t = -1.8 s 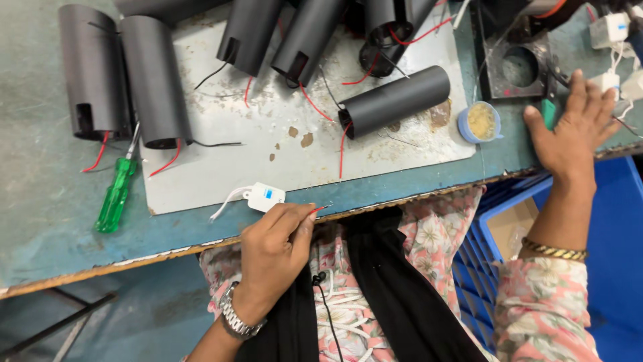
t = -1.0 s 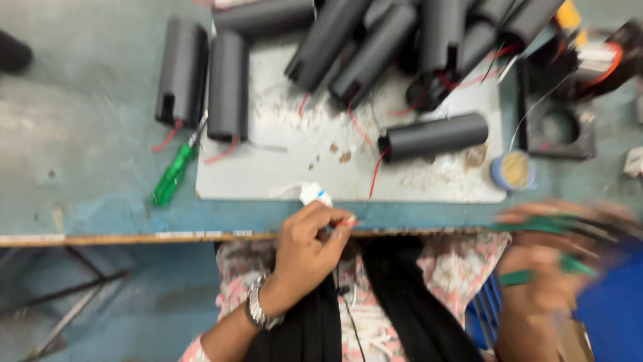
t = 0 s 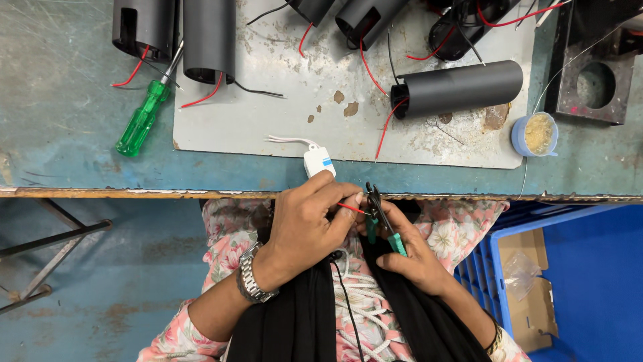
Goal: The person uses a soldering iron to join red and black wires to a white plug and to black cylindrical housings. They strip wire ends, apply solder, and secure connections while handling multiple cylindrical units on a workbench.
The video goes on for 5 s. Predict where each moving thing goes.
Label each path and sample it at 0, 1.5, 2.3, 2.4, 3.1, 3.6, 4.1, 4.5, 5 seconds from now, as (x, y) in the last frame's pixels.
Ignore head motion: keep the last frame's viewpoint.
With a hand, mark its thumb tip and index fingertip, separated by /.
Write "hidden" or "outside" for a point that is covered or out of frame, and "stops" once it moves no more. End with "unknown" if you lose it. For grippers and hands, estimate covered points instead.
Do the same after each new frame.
small white plug module with wires: (320, 162) (327, 151) (326, 139) (328, 138) (329, 146) (338, 150) (343, 157) stops
green-handled wire stripper: (381, 217) (599, 185) (632, 130) stops
small blue cup of flux: (535, 134) (535, 134) (535, 134) (535, 134) (527, 136) (482, 161) (407, 189) (403, 189) (411, 187)
left hand: (356, 197)/(357, 190) (345, 195)/(362, 174) (326, 188)/(336, 175) (331, 188)/(338, 174) (363, 185)/(362, 179) (349, 193)/(351, 184) (362, 195)/(355, 189) stops
right hand: (383, 263)/(367, 202) (548, 199)/(588, 166) (563, 145)/(608, 134) (549, 150)/(594, 137) (486, 164)/(563, 125) (443, 175)/(531, 138) (386, 205)/(452, 170) (384, 204)/(445, 169) (391, 206)/(451, 160)

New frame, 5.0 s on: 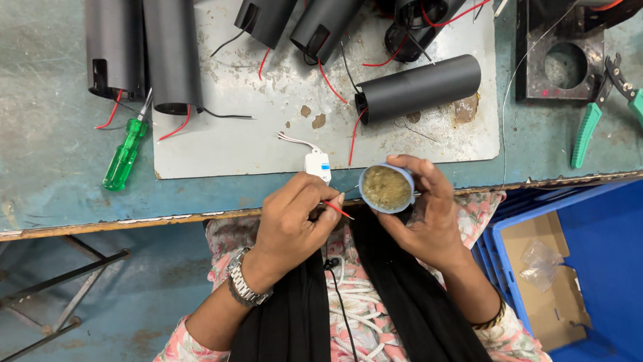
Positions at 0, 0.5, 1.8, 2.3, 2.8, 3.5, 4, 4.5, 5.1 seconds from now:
small white plug module with wires: (318, 167) (319, 166) (235, 129) (250, 122) (277, 143) (283, 145) (280, 142) stops
small blue cup of flux: (386, 188) (376, 197) (454, 135) (470, 133) stops
black cylindrical housing with wires: (418, 89) (418, 89) (418, 89) (418, 89) (423, 96) (423, 97) stops
left hand: (339, 200)/(332, 195) (342, 203)/(335, 199) (287, 145)/(283, 141) (292, 157)/(291, 151) (317, 182)/(310, 176) (318, 195)/(310, 186) (318, 192)/(310, 183) stops
right hand: (374, 208)/(419, 158) (368, 214)/(408, 175) (406, 134)/(434, 101) (340, 105)/(333, 78) (355, 153)/(345, 156) (352, 151)/(345, 151) (420, 159)/(440, 158) (456, 170)/(488, 166) (463, 169)/(495, 166)

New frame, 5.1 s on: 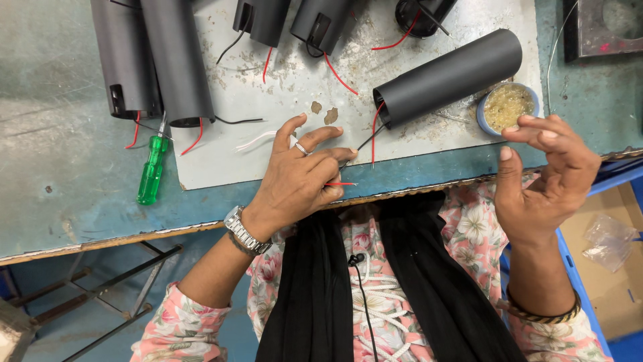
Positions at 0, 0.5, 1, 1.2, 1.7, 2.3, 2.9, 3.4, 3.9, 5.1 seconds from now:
blue-handled soldering iron: hidden hidden hidden hidden hidden outside (615, 189) (599, 180) (628, 180) (606, 188)
left hand: (339, 184)/(330, 179) (340, 183)/(328, 179) (339, 181)/(326, 182) (340, 184)/(327, 181) (335, 183)/(321, 183) (339, 180)/(325, 180) (340, 188)/(327, 184) (344, 184)/(331, 181) (349, 185)/(336, 180) (352, 188)/(350, 167)
right hand: (504, 149)/(543, 143) (529, 147)/(581, 137) (537, 149)/(587, 139) (544, 146)/(597, 132) outside outside outside/(621, 188) (640, 166)/(615, 187) outside outside/(632, 179)

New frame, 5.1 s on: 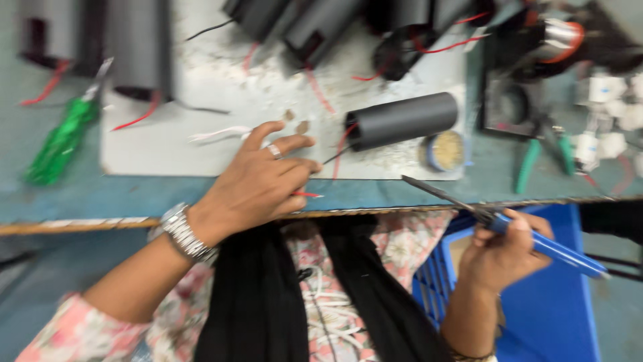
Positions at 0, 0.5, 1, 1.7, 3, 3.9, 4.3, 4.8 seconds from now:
blue-handled soldering iron: (498, 223) (439, 221) (416, 213) (408, 210) (408, 210) (405, 212) (411, 215) (410, 214)
right hand: (521, 220)/(506, 220) (455, 220)/(452, 215) (427, 210)/(429, 206) (417, 208)/(421, 205) (417, 207)/(420, 203) (409, 210)/(413, 203) (417, 213)/(421, 208) (417, 214)/(419, 206)

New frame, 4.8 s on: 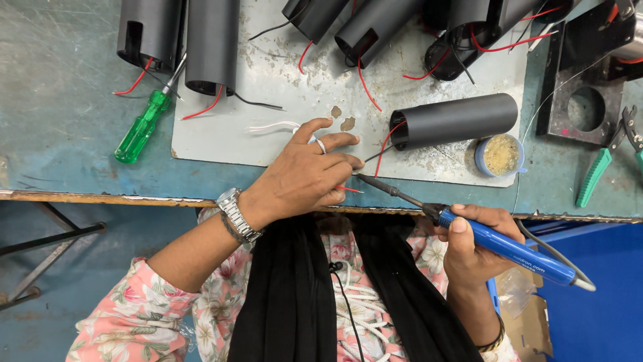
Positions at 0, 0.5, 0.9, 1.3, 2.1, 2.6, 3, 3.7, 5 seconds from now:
small white plug module with wires: (300, 131) (300, 131) (301, 134) (294, 138) (295, 146) (299, 153) hidden hidden hidden
small blue cup of flux: (499, 156) (499, 156) (499, 156) (499, 156) (499, 156) (496, 159) (482, 181) (412, 218) (423, 219)
blue-handled soldering iron: (452, 219) (473, 229) (509, 237) (525, 230) (549, 193) (552, 160) (543, 190) (480, 220) (494, 215)
left hand: (342, 192)/(343, 176) (342, 189)/(342, 176) (337, 188)/(337, 177) (334, 187)/(324, 183) (324, 200)/(330, 193) (338, 196)/(339, 193) (345, 211)/(346, 208) (371, 214)/(361, 216) (371, 216)/(364, 217)
right hand: (459, 220)/(463, 212) (490, 231)/(493, 224) (529, 243)/(538, 234) (538, 251)/(546, 230) (484, 200)/(537, 199) (453, 173)/(530, 161) (441, 191)/(523, 188) (393, 234)/(456, 239) (403, 232)/(474, 232)

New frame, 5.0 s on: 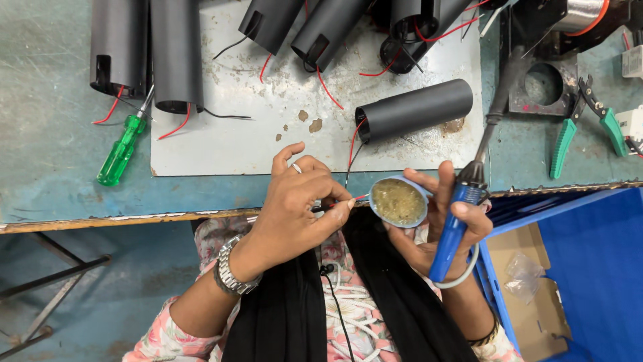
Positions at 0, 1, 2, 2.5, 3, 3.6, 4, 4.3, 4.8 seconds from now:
small white plug module with wires: hidden hidden hidden (279, 112) (276, 132) stops
small blue cup of flux: (398, 202) (409, 197) (466, 145) stops
blue-handled soldering iron: (468, 191) (482, 186) (377, 127) (369, 127) (370, 113) (365, 113) (400, 127) (489, 169) (530, 185)
black cylindrical housing with wires: (414, 111) (414, 111) (408, 89) (411, 98) (413, 98) (414, 98) stops
left hand: (349, 206)/(344, 208) (341, 204)/(337, 205) (268, 42)/(267, 54) (313, 159)/(309, 154) (320, 170)/(316, 165) (317, 177)/(310, 171) (315, 173)/(326, 160) (315, 170)/(329, 159) (314, 169)/(324, 162)
right hand: (387, 221)/(449, 209) (398, 217)/(466, 203) (357, 146)/(364, 136) (353, 152)/(355, 136) (346, 150)/(362, 123) (343, 150)/(355, 122) (369, 154)/(390, 133) (443, 183)/(480, 175) (487, 195)/(521, 193)

